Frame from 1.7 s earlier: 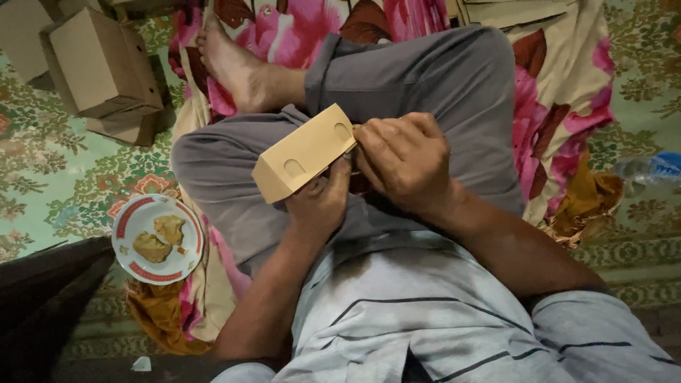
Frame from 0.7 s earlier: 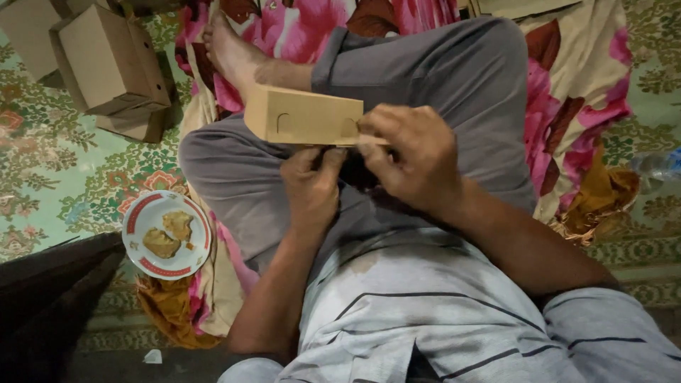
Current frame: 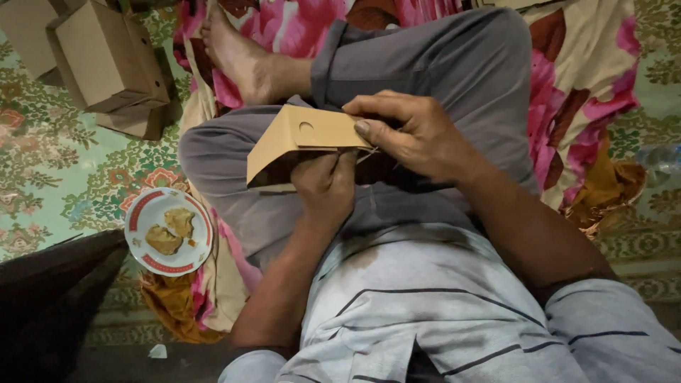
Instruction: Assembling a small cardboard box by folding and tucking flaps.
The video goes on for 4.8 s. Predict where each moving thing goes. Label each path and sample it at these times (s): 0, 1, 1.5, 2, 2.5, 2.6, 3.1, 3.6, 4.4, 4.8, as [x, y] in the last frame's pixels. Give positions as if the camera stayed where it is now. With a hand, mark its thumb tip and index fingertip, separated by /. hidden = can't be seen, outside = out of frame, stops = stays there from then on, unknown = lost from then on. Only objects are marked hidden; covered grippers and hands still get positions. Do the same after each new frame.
small brown cardboard box: [306, 140] [317, 128] [324, 107] [318, 112] [304, 106] [292, 93] [375, 110] [372, 92] [359, 115] [360, 116]
left hand: [347, 144]/[349, 168] [365, 146]/[351, 128] [351, 138]/[346, 126] [352, 138]/[342, 124] [345, 147]/[335, 138] [357, 157]/[363, 153] [339, 140]/[340, 156] [323, 130]/[326, 118] [315, 97]/[313, 83] [299, 97]/[283, 75]
right hand: [361, 124]/[347, 109] [365, 131]/[358, 104] [376, 117]/[368, 100] [368, 128]/[358, 114] [407, 71]/[398, 69] [416, 60]/[401, 64] [476, 25]/[422, 48] [404, 75]/[407, 67] [395, 62]/[389, 54] [394, 60]/[385, 56]

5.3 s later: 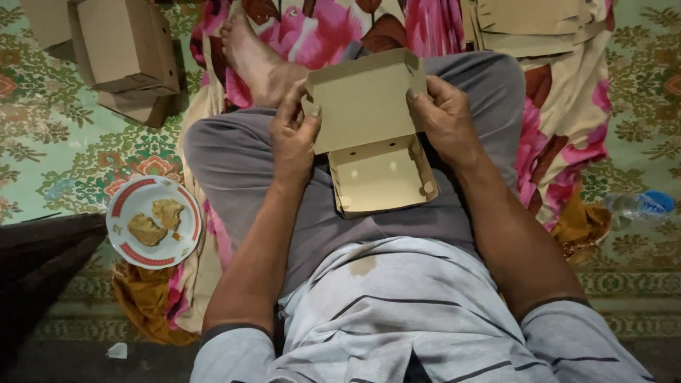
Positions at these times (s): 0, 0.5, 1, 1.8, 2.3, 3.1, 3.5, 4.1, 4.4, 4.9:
small brown cardboard box: [369, 133] [371, 129] [362, 128] [370, 148] [375, 144] [370, 144] [374, 143] [365, 143] [359, 145] [358, 152]
left hand: [318, 105]/[300, 77] [328, 110]/[333, 99] [311, 114]/[311, 93] [323, 133]/[342, 115] [340, 140]/[355, 123] [326, 140]/[344, 121] [338, 154]/[355, 131] [340, 147]/[343, 136] [333, 142]/[339, 134] [326, 141]/[335, 128]
right hand: [409, 89]/[401, 84] [416, 90]/[407, 73] [413, 92]/[412, 78] [382, 149]/[396, 121] [373, 149]/[377, 123] [372, 155]/[374, 159] [366, 152]/[367, 159] [370, 145]/[366, 145] [369, 149]/[364, 145] [375, 145]/[369, 141]

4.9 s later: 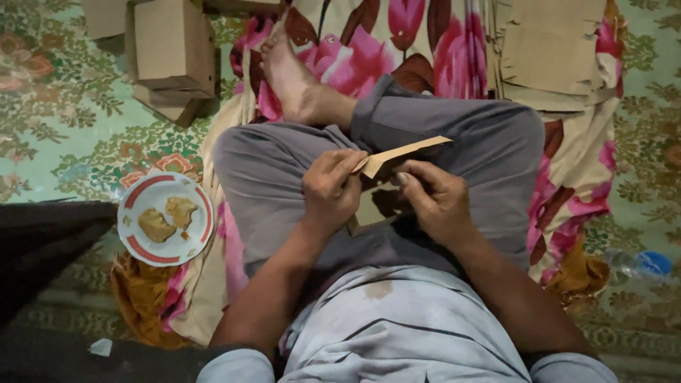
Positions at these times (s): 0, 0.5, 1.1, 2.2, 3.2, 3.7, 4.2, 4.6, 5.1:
small brown cardboard box: [385, 179] [378, 178] [380, 174] [386, 181] [388, 181] [389, 178] [394, 189] [394, 165] [380, 160]
left hand: [356, 165]/[368, 154] [349, 158]/[362, 149] [346, 155]/[351, 139] [357, 170]/[372, 157] [370, 172]/[381, 153] [373, 176]/[382, 155] [361, 173]/[378, 160] [372, 167]/[364, 143] [424, 186]/[406, 158]
right hand: [403, 175]/[397, 170] [415, 165]/[410, 162] [408, 169]/[403, 168] [393, 182]/[388, 191] [387, 183]/[388, 183] [400, 173]/[391, 185] [414, 178]/[420, 147] [432, 159]/[430, 143] [424, 195]/[433, 166]

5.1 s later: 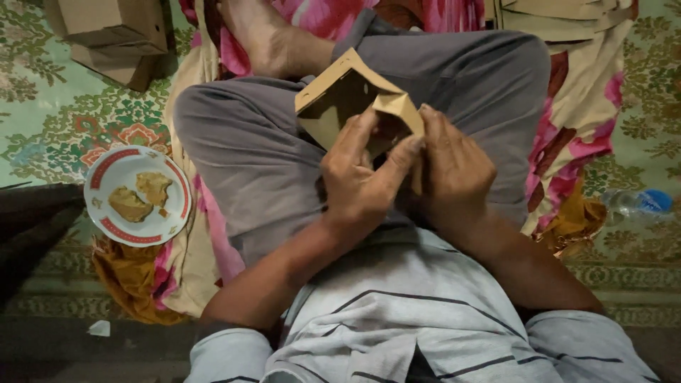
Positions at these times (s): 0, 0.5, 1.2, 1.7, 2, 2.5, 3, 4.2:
small brown cardboard box: [360, 109] [361, 107] [364, 109] [384, 115] [394, 110] [388, 109] stops
left hand: [412, 135]/[390, 103] [382, 128]/[379, 107] [375, 127]/[371, 121] [389, 141]/[390, 124] [407, 151]/[421, 138] [420, 150]/[421, 131] [404, 121]/[415, 127] [404, 139]/[409, 119]
right hand: [413, 146]/[422, 111] [391, 158]/[397, 133] [379, 163]/[380, 136] [428, 136]/[426, 124] [428, 129]/[428, 120] [442, 121]/[433, 127] [437, 122]/[431, 130] [424, 122]/[418, 127]

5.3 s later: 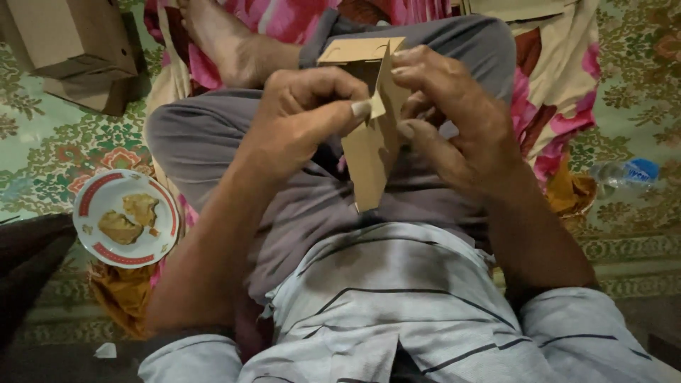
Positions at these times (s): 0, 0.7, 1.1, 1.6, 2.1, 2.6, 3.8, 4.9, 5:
small brown cardboard box: [370, 106] [370, 111] [376, 109] [376, 110] [374, 111] [373, 111] [375, 138] [373, 132] [371, 129]
left hand: [366, 108]/[366, 115] [359, 110]/[368, 113] [352, 121]/[361, 110] [368, 141]/[369, 135] [356, 139]/[363, 139] [354, 140]/[362, 137] [381, 193]/[385, 190] [380, 202]/[383, 201] [380, 201]/[384, 198]
right hand: [405, 123]/[401, 79] [391, 96]/[393, 90] [394, 131]/[390, 126] [394, 150]/[395, 140] [389, 162]/[389, 158] [383, 162]/[385, 151] [412, 198]/[411, 192] [402, 191]/[397, 199] [401, 186]/[396, 195]

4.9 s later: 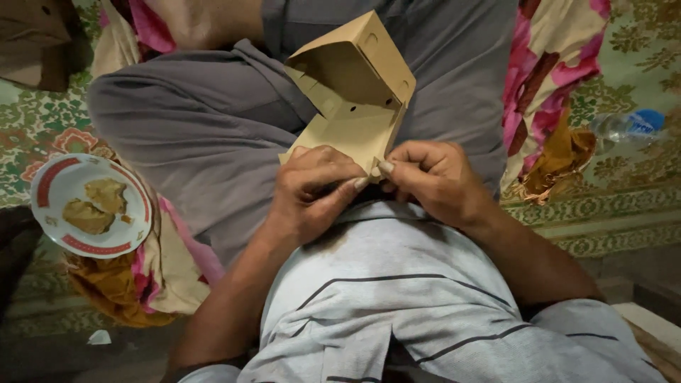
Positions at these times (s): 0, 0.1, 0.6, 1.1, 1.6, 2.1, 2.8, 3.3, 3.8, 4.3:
small brown cardboard box: [351, 101] [348, 97] [317, 19] [308, 33] [288, 52] [284, 37] [317, 50] stops
left hand: [362, 182]/[366, 181] [362, 181]/[367, 177] [362, 79]/[365, 65] [354, 133]/[357, 124] [337, 129]/[345, 134] [338, 110]/[346, 109] [363, 131]/[366, 120] [371, 138]/[368, 136] [368, 130]/[366, 121] [368, 134]/[368, 124]
right hand: [387, 166]/[383, 176] [386, 162]/[381, 172] [381, 25]/[376, 55] [382, 116]/[375, 129] [374, 111]/[367, 126] [372, 95]/[369, 104] [393, 102]/[391, 116] [392, 99]/[388, 105] [388, 101]/[381, 107] [385, 108]/[383, 108]

